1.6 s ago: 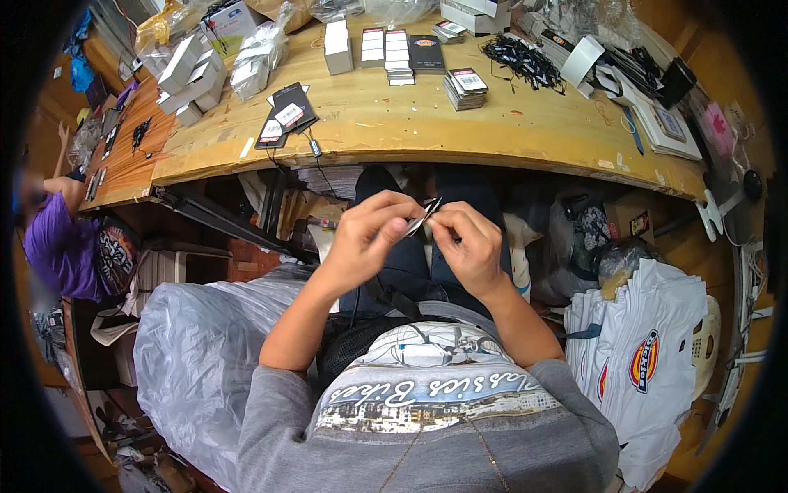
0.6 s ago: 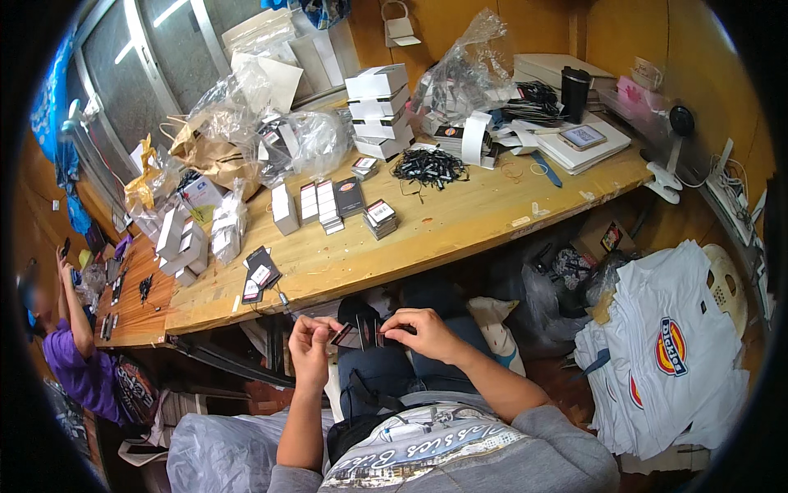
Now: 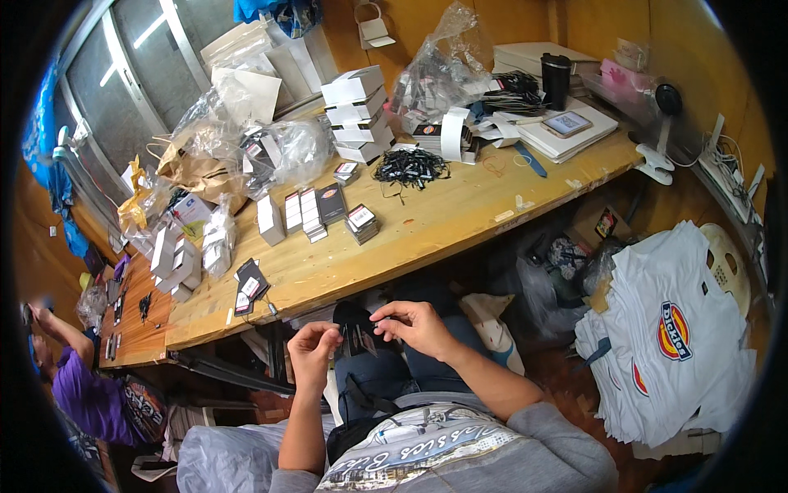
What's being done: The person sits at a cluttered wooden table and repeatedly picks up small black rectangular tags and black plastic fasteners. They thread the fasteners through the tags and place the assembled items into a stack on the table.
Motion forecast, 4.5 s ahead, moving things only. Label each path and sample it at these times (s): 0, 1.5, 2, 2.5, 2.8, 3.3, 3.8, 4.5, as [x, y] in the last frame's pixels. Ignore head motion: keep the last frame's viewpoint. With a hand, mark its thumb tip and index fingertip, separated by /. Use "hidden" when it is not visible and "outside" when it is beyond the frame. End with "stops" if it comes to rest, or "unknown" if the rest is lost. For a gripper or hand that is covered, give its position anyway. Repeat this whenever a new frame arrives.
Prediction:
black and white tag set: [357, 340] [385, 339] [376, 350] [371, 357] [369, 357] [369, 364] [369, 362] [288, 334]
black string fastener: [368, 324] [411, 306] [398, 315] [395, 315] [395, 317] [392, 324] [394, 328] [359, 301]
left hand: [333, 329]/[335, 329] [377, 318]/[367, 304] [368, 328]/[357, 309] [358, 335]/[348, 315] [361, 333]/[351, 315] [360, 338]/[356, 332] [369, 340]/[363, 332] [281, 338]/[279, 325]
right hand: [381, 326]/[375, 319] [413, 305]/[405, 298] [385, 318]/[377, 312] [379, 321]/[371, 314] [378, 322]/[370, 316] [375, 327]/[369, 322] [371, 333]/[366, 329] [338, 310]/[327, 305]

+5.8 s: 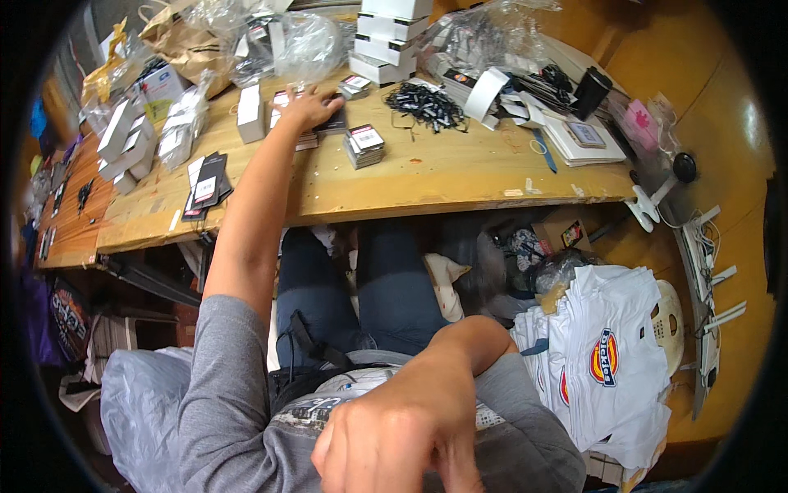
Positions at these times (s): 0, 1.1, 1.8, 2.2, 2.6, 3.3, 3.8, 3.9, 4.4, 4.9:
thick stack of black tags: hidden [467, 85] [500, 110] [504, 113] [449, 112] [310, 145] [309, 158] stops
thin stack of black tags: [331, 118] [323, 155] [323, 155] [323, 155] [323, 155] hidden hidden hidden hidden hidden
long stack of white label tags: [305, 136] [279, 173] stops
short stack of white label tags: [280, 108] [240, 162] stops
white label tag: hidden hidden hidden hidden hidden hidden [295, 142] [294, 143] [273, 118] [281, 130]
left hand: [343, 100]/[331, 88] [237, 87]/[236, 76] [242, 132]/[239, 113] [243, 144]/[239, 123] [276, 143]/[281, 129] [320, 130]/[309, 114] [298, 153]/[296, 112] [295, 152]/[298, 109] [271, 90]/[262, 81] [279, 83]/[283, 82]
right hand: outside [487, 109]/[494, 85] [503, 130]/[510, 107] [507, 130]/[518, 111] [476, 137]/[494, 103] [331, 191]/[330, 149] [332, 140]/[345, 102] [327, 142]/[337, 109] [330, 88]/[327, 84] [326, 80]/[325, 77]

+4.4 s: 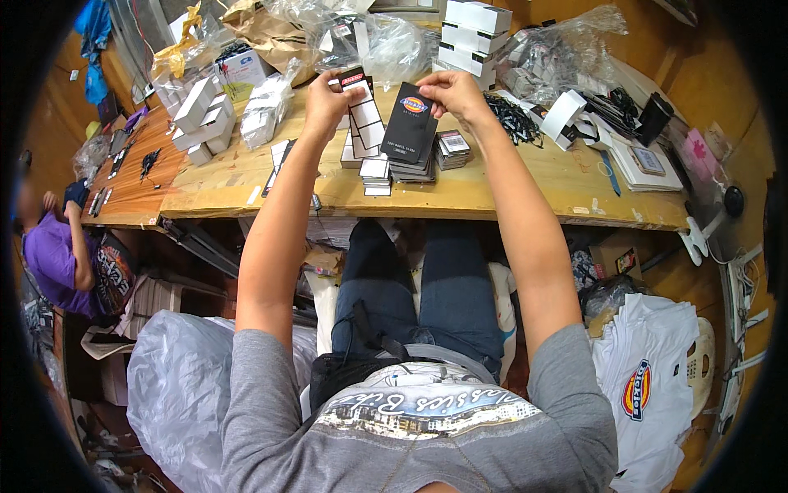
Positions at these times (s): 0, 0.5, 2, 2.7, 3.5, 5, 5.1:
black logo tag: [409, 122] [413, 127] [426, 241] [405, 253] [412, 282] [430, 270] [430, 270]
white label tag: [362, 113] [372, 125] [412, 271] [395, 289] [400, 319] hidden hidden
small barcode tag: [452, 142] [452, 142] [428, 215] [405, 233] [416, 252] [433, 275] [433, 275]
pile of black string fasteners: [513, 121] [513, 121] [513, 121] [494, 141] [515, 157] stops
black string fastener: hidden hidden hidden hidden [495, 128] [468, 238] [469, 240]
left hand: [362, 86]/[353, 77] [374, 81]/[375, 81] [423, 196]/[422, 191] [399, 205]/[401, 204] [410, 232]/[422, 232] [421, 265]/[422, 262] [423, 266]/[423, 262]
right hand: [420, 91]/[417, 88] [421, 84]/[419, 81] [456, 174]/[457, 173] [494, 155]/[489, 136] [500, 128]/[501, 123] [526, 221]/[526, 216] [530, 223]/[527, 216]

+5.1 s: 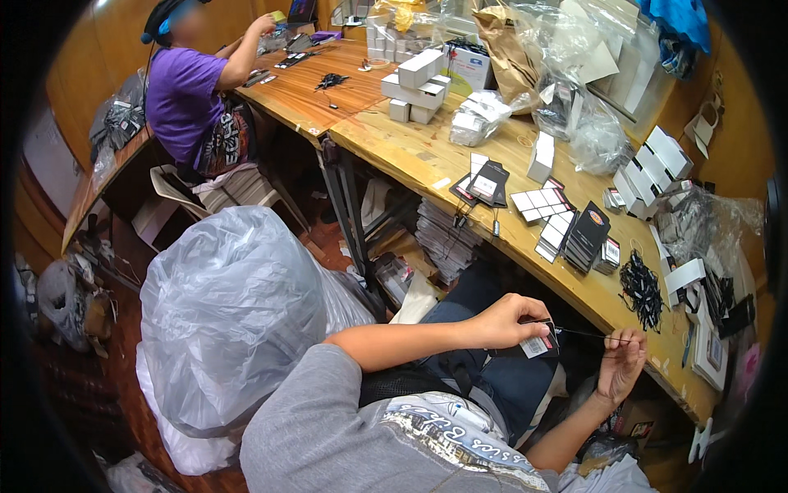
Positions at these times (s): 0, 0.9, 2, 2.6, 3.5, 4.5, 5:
black logo tag: [547, 339] [528, 332] [517, 310] [539, 323] [534, 322] stops
small barcode tag: [534, 344] [540, 323] [531, 323] [532, 325] [534, 328] [532, 325] hidden
black string fastener: [585, 334] hidden hidden [539, 325] hidden hidden hidden
left hand: [545, 333]/[544, 329] [540, 322]/[546, 314] [523, 319]/[527, 299] [518, 326]/[539, 319] [515, 325]/[533, 314] [521, 320]/[533, 312] [523, 326]/[531, 321]
right hand: [633, 347]/[632, 341] [540, 332]/[544, 324] [537, 328]/[538, 331] [541, 327]/[542, 332] [536, 331]/[541, 335] [531, 330]/[535, 336] [529, 330]/[533, 334]

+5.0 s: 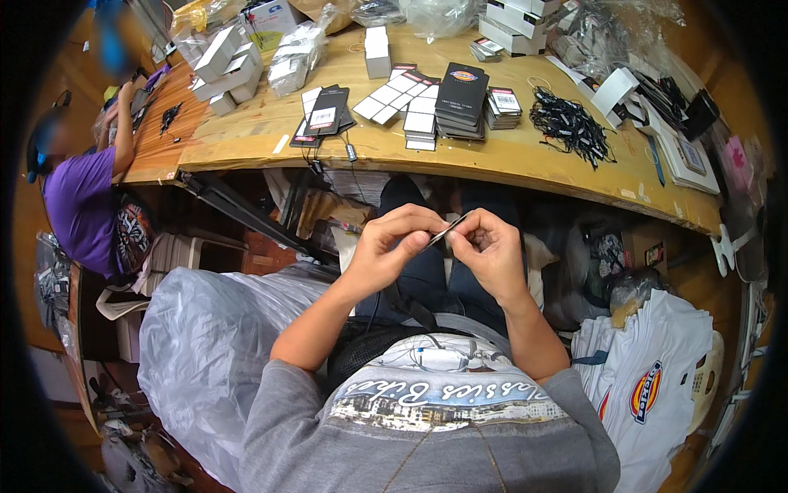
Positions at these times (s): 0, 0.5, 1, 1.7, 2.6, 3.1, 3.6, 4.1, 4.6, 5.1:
black logo tag: [443, 232] [419, 249] [426, 246] [422, 238] [422, 262] [433, 260] [439, 261] [435, 265] [430, 270] [424, 305]
white label tag: hidden [407, 262] [416, 251] [422, 228] [426, 251] [428, 265] hidden hidden hidden [416, 300]
black string fastener: hidden hidden [447, 244] [462, 243] [461, 239] [449, 230] [446, 236] [443, 247] [448, 255] [448, 263]
left hand: [434, 239]/[440, 228] [422, 241]/[421, 235] [405, 232]/[400, 230] [391, 211]/[397, 208] [426, 229]/[426, 211] [431, 231]/[417, 215] [436, 239]/[424, 222] [438, 251]/[433, 221] [444, 266]/[445, 232] [432, 288]/[452, 261]
right hand: [448, 238]/[456, 239] [441, 247]/[443, 244] [451, 250]/[448, 245] [463, 250]/[460, 235] [459, 248]/[453, 235] [462, 228]/[449, 225] [458, 231]/[447, 231] [451, 241]/[442, 240] [450, 251]/[442, 249] [457, 262]/[445, 256]

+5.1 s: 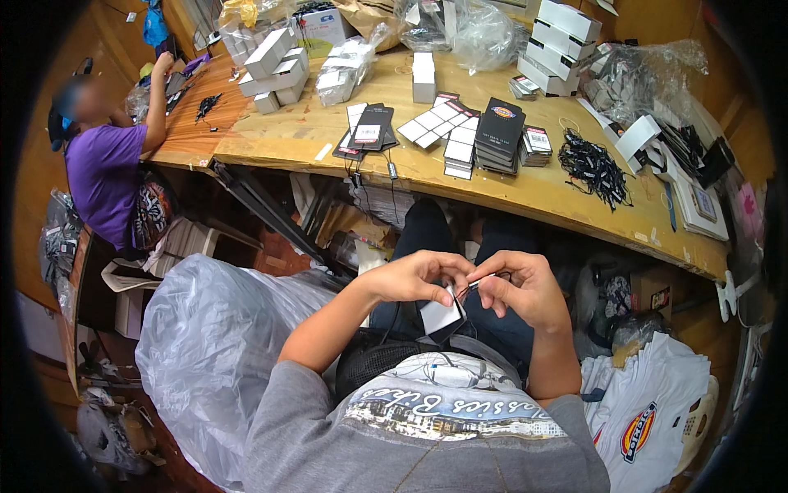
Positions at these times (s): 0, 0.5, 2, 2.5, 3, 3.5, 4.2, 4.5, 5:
black logo tag: [446, 320] [346, 132] [378, 127] stops
black string fastener: [469, 286] [365, 182] [353, 172] stops
black logo tag: [501, 127] [501, 127] [477, 126] [479, 208] [475, 214] [485, 241] [485, 247] [487, 249] [490, 254]
white label tag: hidden hidden [444, 142] [450, 228] [450, 238] [461, 257] [461, 261] stops
small barcode tag: [537, 139] [537, 139] hidden [533, 139] [527, 175] [490, 225] [489, 231] [493, 236] [495, 239]
black string fastener: hidden hidden hidden hidden hidden [570, 140] [606, 92] [609, 94] [621, 91]
left hand: [454, 306]/[475, 284] [327, 146]/[335, 131] [466, 98]/[469, 91] [470, 175]/[465, 172] [465, 192]/[460, 189] [480, 215]/[473, 208] [483, 220]/[478, 209] [483, 227]/[482, 215] [488, 231]/[488, 220]
right hand: [482, 284]/[472, 278] [413, 277]/[401, 265] [501, 95]/[495, 83] [535, 138]/[540, 126] [536, 163]/[544, 155] [569, 124]/[568, 123] [609, 74]/[605, 73] [616, 72]/[608, 70] [633, 74]/[621, 67]

